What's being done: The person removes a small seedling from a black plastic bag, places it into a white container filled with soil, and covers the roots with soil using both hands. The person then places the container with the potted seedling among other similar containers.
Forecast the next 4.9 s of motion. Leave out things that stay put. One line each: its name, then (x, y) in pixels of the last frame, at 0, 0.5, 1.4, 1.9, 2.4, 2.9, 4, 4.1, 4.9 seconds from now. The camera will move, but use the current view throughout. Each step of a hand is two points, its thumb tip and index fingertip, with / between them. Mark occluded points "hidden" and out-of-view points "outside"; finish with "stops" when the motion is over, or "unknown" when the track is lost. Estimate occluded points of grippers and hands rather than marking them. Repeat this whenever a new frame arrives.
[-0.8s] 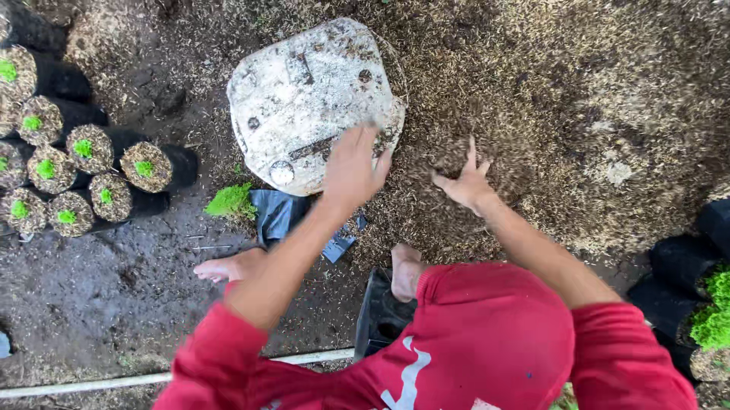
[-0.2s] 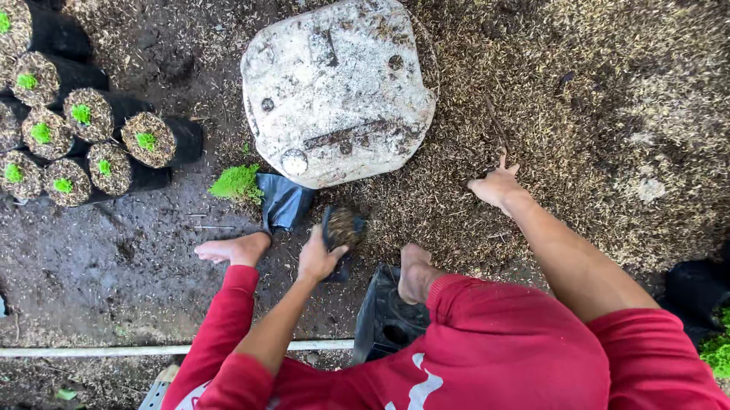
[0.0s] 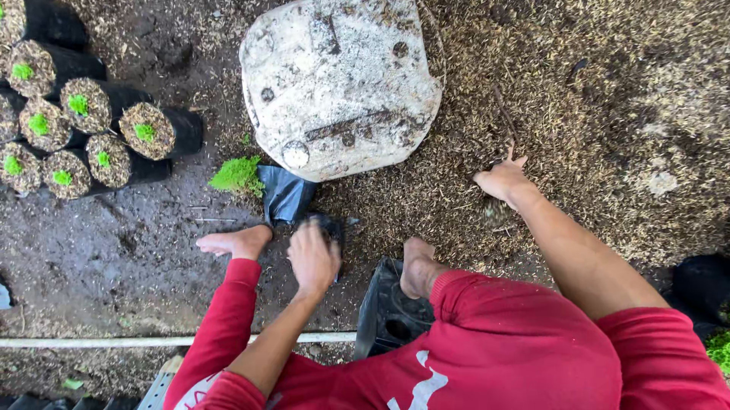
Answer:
small black plastic bag with soil: (328, 233) (318, 244) stops
larger black plastic planting bag: (286, 195) (286, 195) (286, 195) (286, 195) (286, 195) (286, 195) (286, 195) (286, 195) (295, 210)
left hand: (344, 243)/(315, 215) (373, 228)/(356, 189) (450, 195)/(422, 183) (441, 183)/(409, 177) (418, 156)/(370, 154) (480, 156)/(456, 144) (396, 202)/(396, 185) (374, 217)/(370, 208) (279, 237)/(272, 233)
right hand: (466, 172)/(485, 183) (468, 170)/(476, 184) (490, 179)/(492, 182) (490, 187)/(498, 177) (498, 196)/(507, 170) (486, 181)/(492, 163) (479, 178)/(488, 172) (483, 178)/(496, 172) (375, 180)/(400, 178)

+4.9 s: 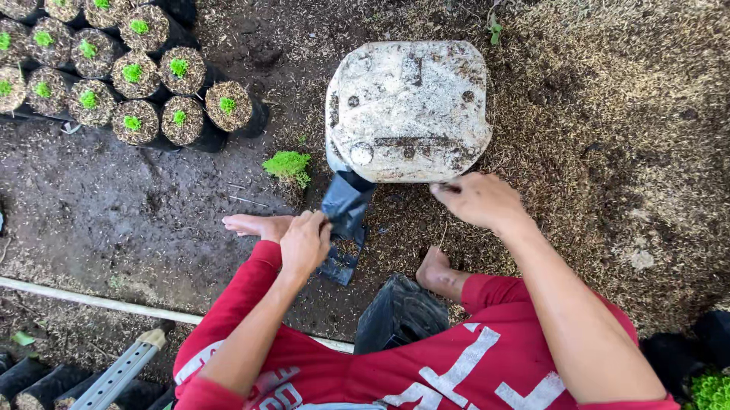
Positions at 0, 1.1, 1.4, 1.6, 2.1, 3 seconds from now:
larger black plastic planting bag: (346, 205) (422, 149) (433, 150) (436, 145) (429, 138) (429, 134)
left hand: (330, 222)/(325, 218) (420, 236)/(413, 220) (524, 234)/(547, 187) (518, 220)/(547, 173) (517, 218)/(509, 202) (449, 121)/(443, 125)
right hand: (435, 190)/(447, 197) (449, 153)/(450, 137) (456, 142)/(461, 131) (458, 134)/(460, 125) (463, 117)/(460, 120) (463, 125)/(462, 127)

